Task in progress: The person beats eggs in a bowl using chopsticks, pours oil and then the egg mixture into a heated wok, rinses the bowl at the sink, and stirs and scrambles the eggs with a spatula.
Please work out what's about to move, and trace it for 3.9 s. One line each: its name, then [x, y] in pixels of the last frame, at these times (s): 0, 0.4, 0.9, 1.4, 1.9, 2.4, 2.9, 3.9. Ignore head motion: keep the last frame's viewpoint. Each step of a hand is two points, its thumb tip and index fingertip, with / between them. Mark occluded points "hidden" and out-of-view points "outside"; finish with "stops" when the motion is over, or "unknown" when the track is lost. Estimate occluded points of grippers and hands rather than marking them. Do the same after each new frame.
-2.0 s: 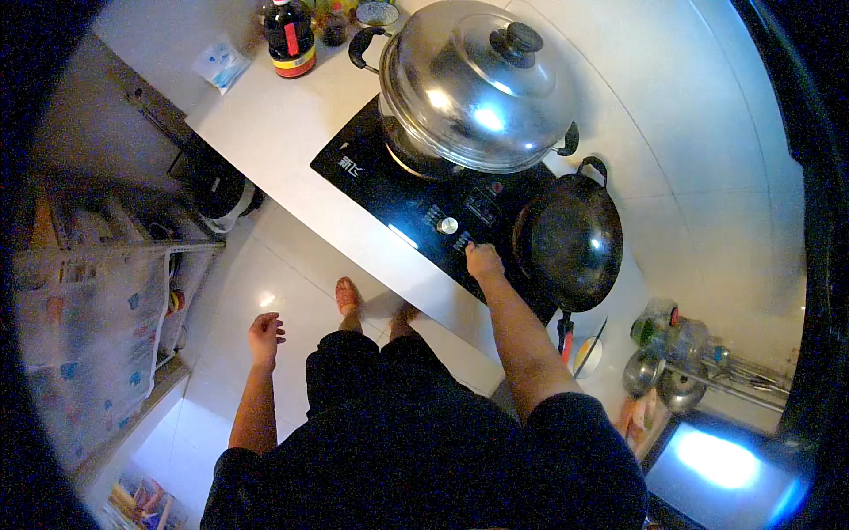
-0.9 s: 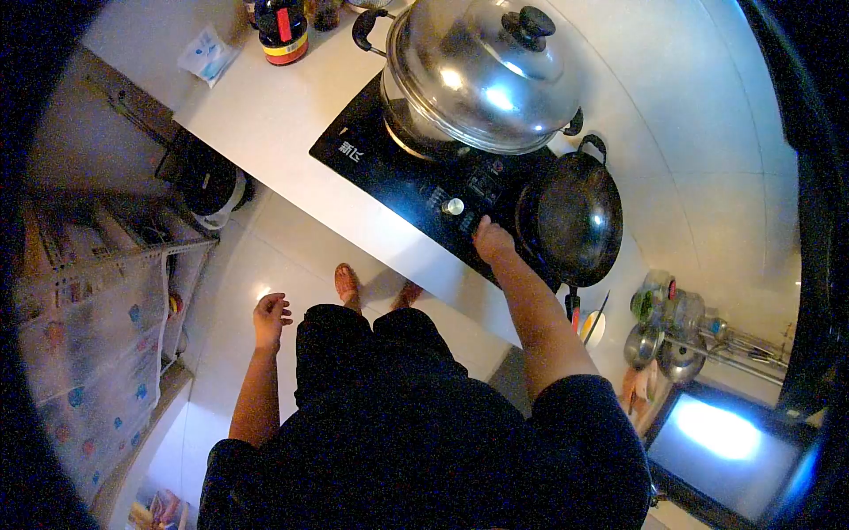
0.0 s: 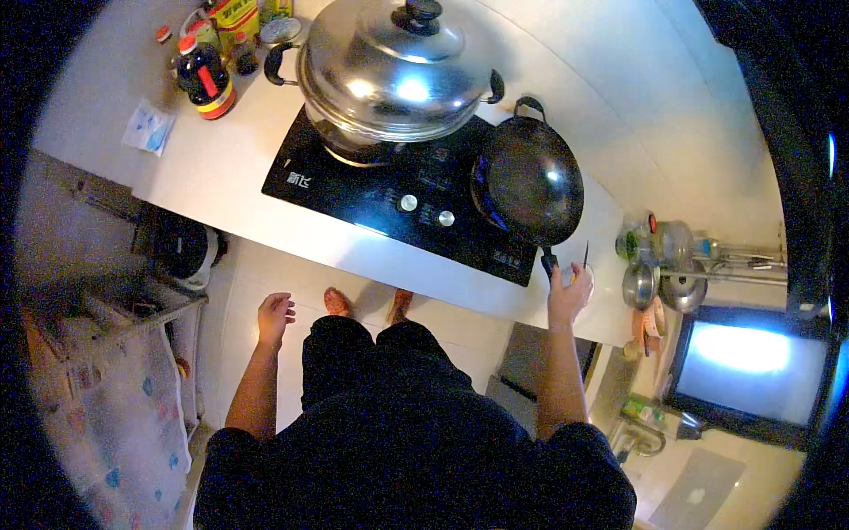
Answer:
white bowl of egg: [581, 286] [581, 286] [581, 286] [581, 286] [581, 286] [583, 288] [600, 293] [604, 290]
pair of dark chopsticks: [586, 254] [586, 254] [586, 254] [584, 282] [625, 320] [616, 306] [627, 318] [631, 315]
left hand: [286, 300]/[289, 297] [304, 304]/[307, 301] [377, 335]/[378, 331] [450, 334]/[450, 331] [529, 323]/[524, 319] [577, 297]/[570, 282] [595, 301]/[584, 279] [599, 298]/[588, 274]
right hand: [555, 269]/[567, 264] [527, 289]/[533, 293] [540, 305]/[533, 304] [573, 311]/[571, 311] [626, 329]/[626, 327] [613, 308]/[612, 306] [621, 320]/[618, 320] [623, 315]/[619, 316]

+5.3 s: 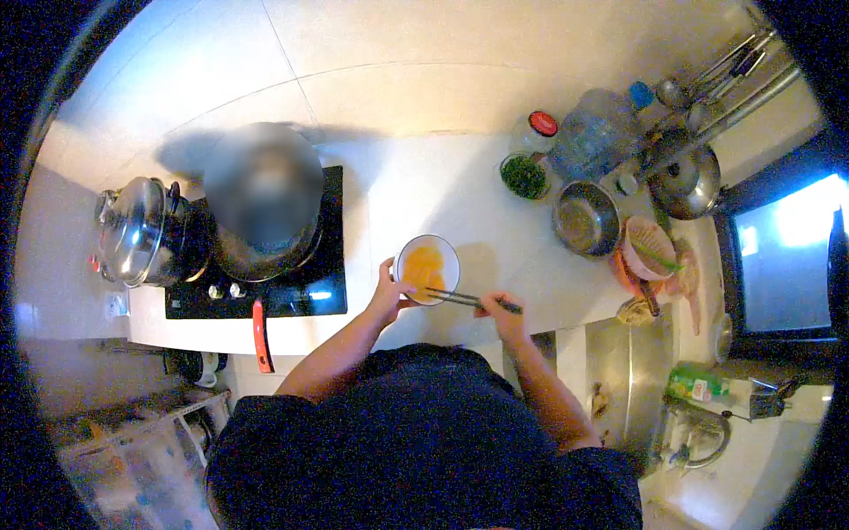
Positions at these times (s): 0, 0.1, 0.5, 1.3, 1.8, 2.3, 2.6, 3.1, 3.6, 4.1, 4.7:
pair of dark chopsticks: [474, 301] [492, 279] [490, 280] [497, 296] [493, 295] [484, 304] [493, 282] [482, 303] [502, 290] [491, 287] [501, 284]
right hand: [491, 297]/[488, 299] [505, 283]/[502, 284] [498, 292]/[493, 295] [503, 293]/[497, 297] [502, 295]/[500, 299] [496, 300]/[494, 304] [505, 293]/[500, 296] [500, 296]/[495, 301] [502, 295]/[498, 299] [501, 293]/[498, 295] [507, 286]/[504, 291]

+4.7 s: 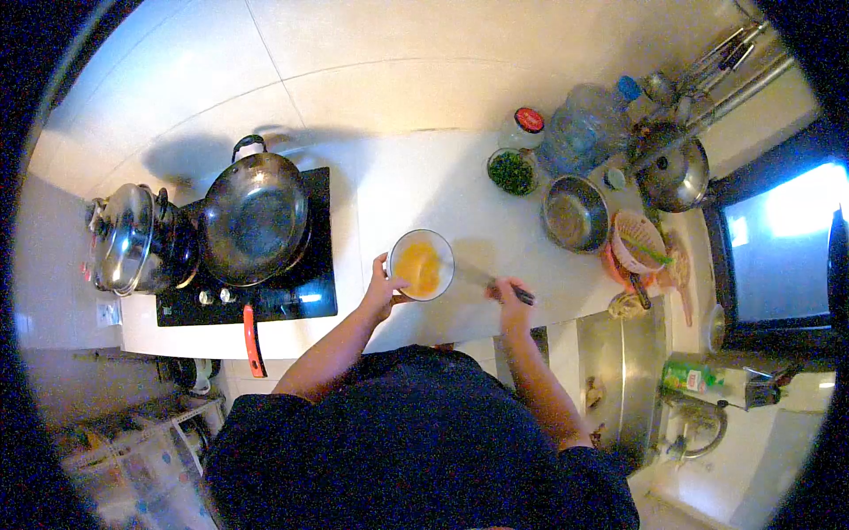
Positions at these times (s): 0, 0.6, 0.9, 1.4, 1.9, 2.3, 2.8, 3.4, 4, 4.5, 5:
pair of dark chopsticks: [491, 282] [490, 284] [478, 293] [465, 294] [484, 270] [486, 268] [477, 294] [484, 287] [486, 270] [482, 292] [468, 297]
right hand: [497, 283]/[494, 289] [496, 285]/[493, 288] [487, 291]/[486, 293] [481, 292]/[478, 298] [493, 283]/[492, 287] [505, 274]/[503, 277] [493, 287]/[491, 292] [493, 285]/[491, 289] [504, 278]/[502, 280] [490, 289]/[486, 296] [479, 295]/[477, 300]

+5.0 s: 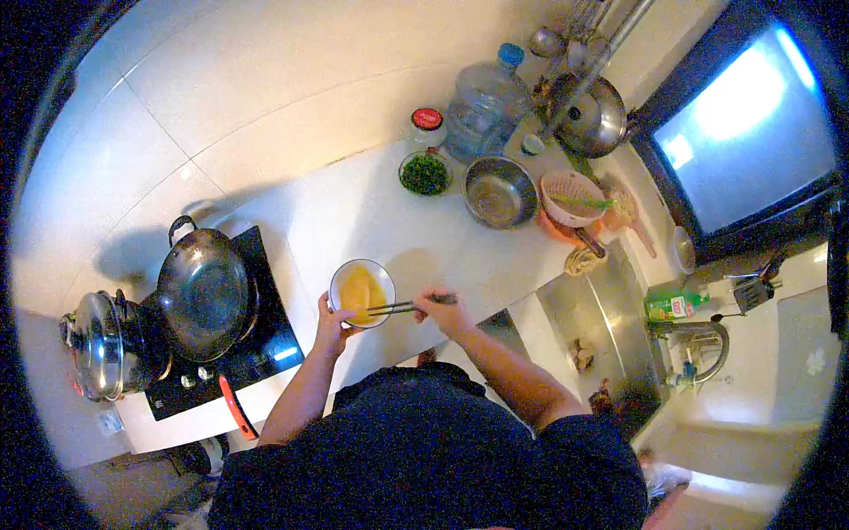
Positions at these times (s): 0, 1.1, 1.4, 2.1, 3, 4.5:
white bowl of egg: [362, 293] [367, 296] [369, 292] [368, 288] [364, 288] [449, 265]
pair of dark chopsticks: [409, 306] [418, 310] [430, 282] [430, 283] [426, 291] [533, 252]
left hand: [352, 312]/[334, 293] [356, 315]/[339, 293] [358, 313]/[341, 290] [359, 308]/[342, 287] [353, 307]/[332, 286] [446, 284]/[437, 272]
right hand: [418, 301]/[418, 306] [431, 299]/[431, 306] [439, 289]/[438, 295] [446, 280]/[443, 288] [431, 287]/[432, 292] [535, 255]/[533, 251]

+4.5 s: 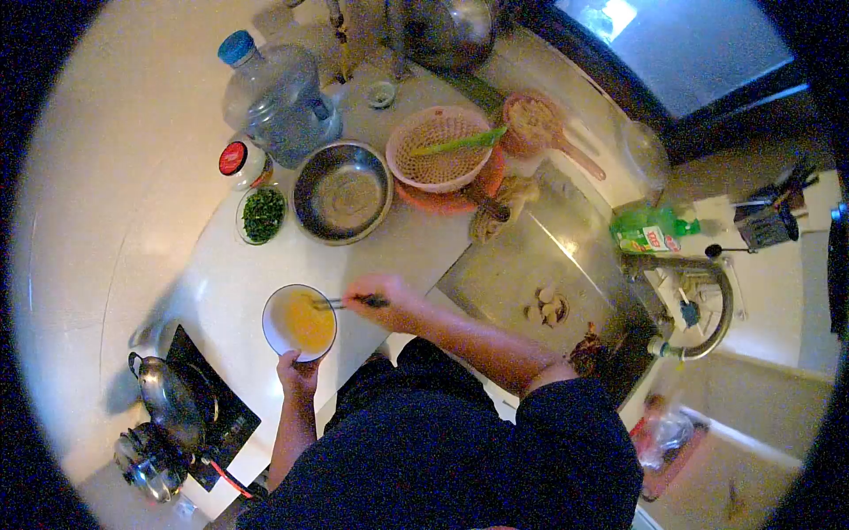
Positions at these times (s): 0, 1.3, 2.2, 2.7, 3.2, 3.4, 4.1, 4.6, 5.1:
white bowl of egg: [300, 322] [263, 336] [247, 352] [245, 357] [245, 360] [243, 363] [245, 362] [246, 361] [248, 354]
pair of dark chopsticks: [348, 302] [294, 346] [275, 333] [268, 330] [275, 351] [270, 349] [270, 362] [268, 357] [264, 326]
left hand: [296, 352]/[295, 330] [261, 360]/[250, 343] [250, 375]/[237, 361] [247, 380]/[235, 366] [247, 382]/[233, 370] [245, 384]/[233, 371] [248, 382]/[234, 372] [248, 382]/[235, 370] [251, 376]/[238, 363]
right hand: [350, 305]/[348, 300] [303, 331]/[307, 338] [271, 328]/[275, 328] [270, 331]/[276, 331] [274, 347]/[279, 347] [271, 344]/[276, 346] [268, 358]/[274, 359] [267, 345]/[273, 347] [273, 328]/[278, 329]

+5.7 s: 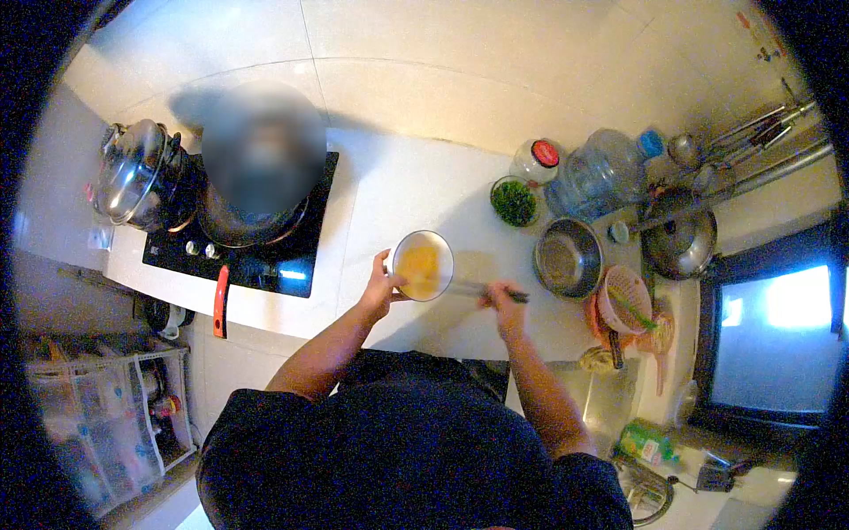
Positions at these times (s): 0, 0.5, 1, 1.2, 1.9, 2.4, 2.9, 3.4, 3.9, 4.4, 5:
black wok with red handle: [257, 182] [257, 182] [257, 182] [257, 182] [257, 182] [257, 182] [257, 182] [257, 182] [257, 182] [244, 188] [332, 279]
white bowl of egg: [421, 265] [423, 263] [422, 263] [421, 263] [412, 259] [401, 254] [420, 246] [432, 240] stops
pair of dark chopsticks: [483, 290] [490, 277] [472, 295] [468, 293] [459, 289] [459, 281] [474, 287] [445, 243] [437, 236] stops
left hand: [407, 279]/[391, 251] [408, 279]/[390, 251] [406, 277]/[388, 248] [404, 278]/[386, 249] [398, 275]/[380, 248] [387, 266]/[375, 248] [404, 250]/[406, 247] [386, 269]/[385, 268] [221, 350]/[223, 346] [228, 288]/[224, 295] [304, 440]/[297, 433]
right hand: [490, 287]/[487, 292] [495, 280]/[492, 282] [484, 286]/[482, 290] [486, 287]/[482, 291] [476, 283]/[474, 287] [461, 277]/[461, 279] [493, 288]/[490, 290] [454, 273]/[448, 260] [448, 271]/[436, 251] [383, 391]/[382, 385] [414, 471]/[415, 464]

